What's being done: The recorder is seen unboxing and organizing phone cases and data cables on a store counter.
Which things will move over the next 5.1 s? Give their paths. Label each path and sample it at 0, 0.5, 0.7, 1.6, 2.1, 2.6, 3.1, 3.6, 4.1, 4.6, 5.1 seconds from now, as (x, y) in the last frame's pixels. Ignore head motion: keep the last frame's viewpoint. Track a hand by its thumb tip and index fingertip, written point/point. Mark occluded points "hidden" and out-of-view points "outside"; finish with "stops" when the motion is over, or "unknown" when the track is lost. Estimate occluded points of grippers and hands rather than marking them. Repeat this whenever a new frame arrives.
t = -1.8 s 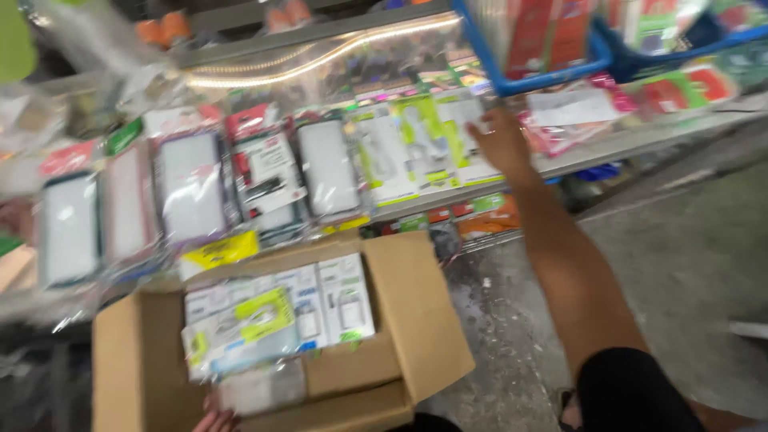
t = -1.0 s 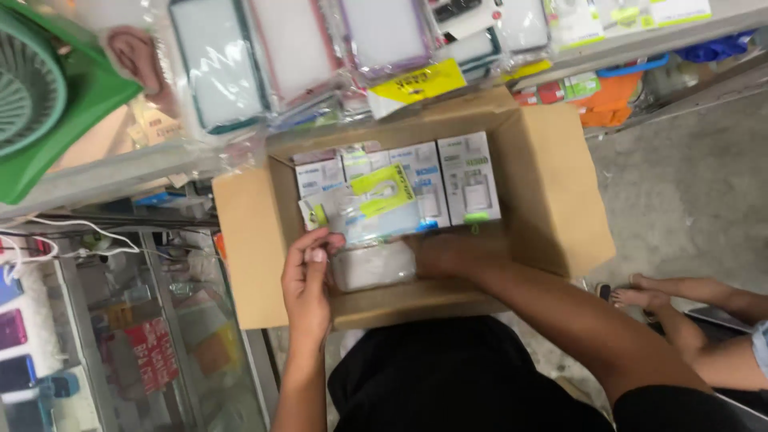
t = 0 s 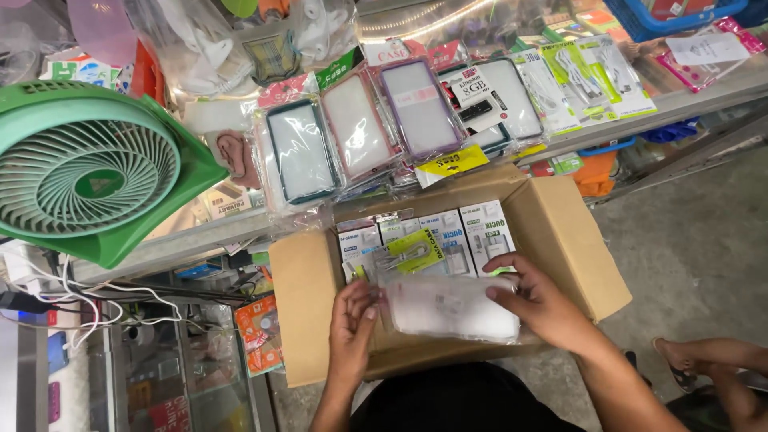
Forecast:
pink bear phone case in clear wrapper: (451, 308) (431, 292) (406, 297) (364, 292) (324, 116) (301, 151) stops
green and white data cable package: (396, 259) (396, 259) (396, 259) (396, 259) (396, 259) (396, 259) (387, 267) (404, 328) (443, 316) (481, 333) (476, 328)
coiled white cable: (406, 256) (406, 256) (406, 256) (406, 256) (406, 256) (406, 256) (392, 266) (409, 330) (442, 325) (484, 268) (505, 262)
left hand: (374, 310)/(366, 285) (372, 294)/(370, 280) (364, 288)/(345, 267) (357, 305)/(350, 275) (315, 324)/(321, 297) (293, 346)/(297, 325) (315, 335)/(321, 316) (386, 303)/(367, 268) (422, 283)/(426, 259) (472, 299)/(479, 276) (468, 300)/(486, 280)
right hand: (488, 300)/(485, 282) (490, 311)/(482, 287) (466, 328)/(453, 302) (423, 378)/(415, 315) (334, 187)/(343, 162) (298, 223)/(293, 194) (417, 277)/(399, 247) (421, 345)/(429, 316) (444, 312)/(454, 276) (484, 245)/(500, 227) (542, 232)/(541, 222)

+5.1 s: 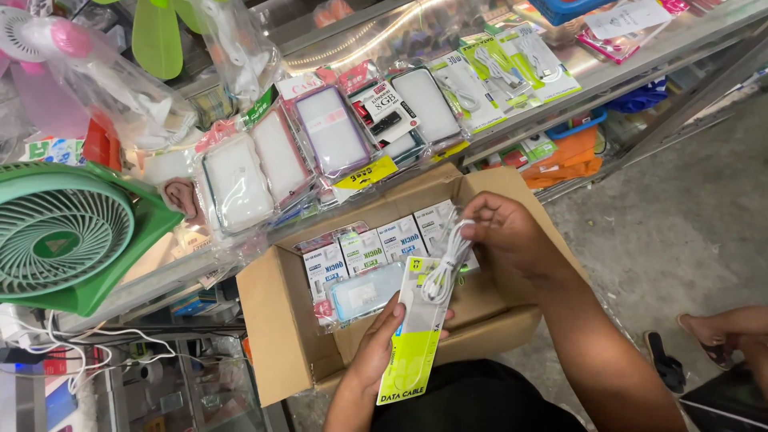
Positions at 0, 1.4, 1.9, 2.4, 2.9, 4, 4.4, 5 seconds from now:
green and white data cable package: (415, 330) (358, 309) (363, 306) (364, 302) (362, 298) (359, 296) (362, 299) (351, 303)
coiled white cable: (448, 263) (386, 285) (389, 301) (402, 297) (403, 296) (391, 307) (394, 318) (374, 316)
left hand: (399, 304)/(424, 283) (388, 312)/(362, 274) (397, 312)/(366, 277) (385, 309)/(363, 278) (380, 305)/(365, 268) (395, 321)/(372, 283) (395, 331)/(372, 287) (378, 322)/(354, 291)
right hand: (466, 231)/(466, 221) (409, 320)/(395, 277) (410, 329)/(405, 301) (418, 300)/(406, 296) (417, 296)/(405, 296) (406, 330)/(405, 310) (404, 335)/(403, 314) (396, 325)/(399, 307)

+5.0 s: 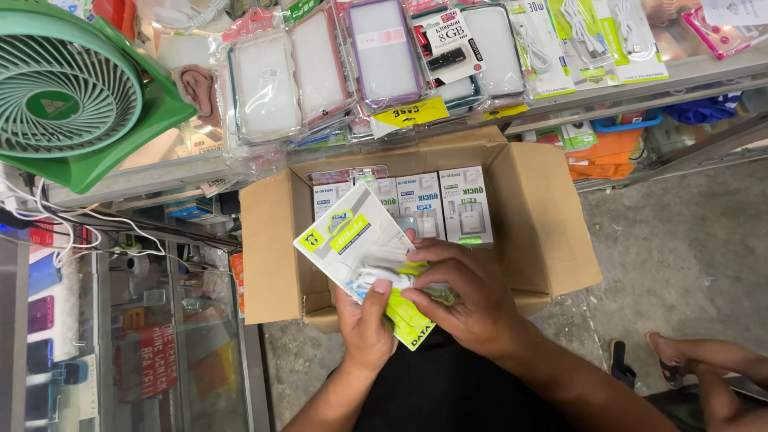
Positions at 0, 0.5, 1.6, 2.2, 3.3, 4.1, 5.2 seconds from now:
green and white data cable package: (371, 263) (372, 262) (367, 255) (367, 255) (381, 267) (392, 266) (523, 184)
coiled white cable: (389, 280) (384, 274) (388, 264) (411, 278) (392, 267) (399, 263) (533, 185)
left hand: (385, 283)/(365, 243) (386, 279)/(366, 245) (382, 262)/(363, 232) (388, 270)/(370, 237) (381, 278)/(374, 230) (395, 264)/(391, 238) (404, 252)/(415, 225)
right hand: (407, 292)/(416, 276) (411, 278)/(415, 264) (415, 283)/(419, 268) (433, 269)/(425, 270) (404, 282)/(420, 277) (405, 275)/(419, 265) (549, 185)/(553, 168)

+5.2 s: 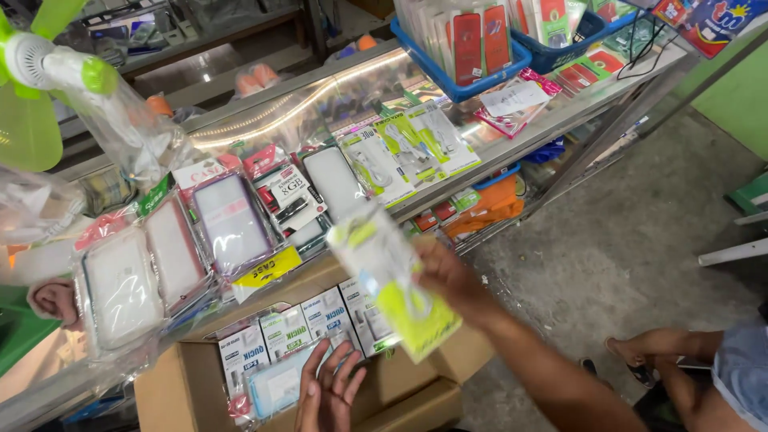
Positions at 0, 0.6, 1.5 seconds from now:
green and white data cable package: (394, 281) (404, 139) (381, 154)
coiled white cable: (402, 278) (398, 133) (375, 158)
left hand: (312, 383)/(322, 346) (296, 415)/(301, 388) outside/(219, 412)
right hand: (414, 275)/(414, 258) (401, 135)/(410, 122) (345, 360)/(332, 335)

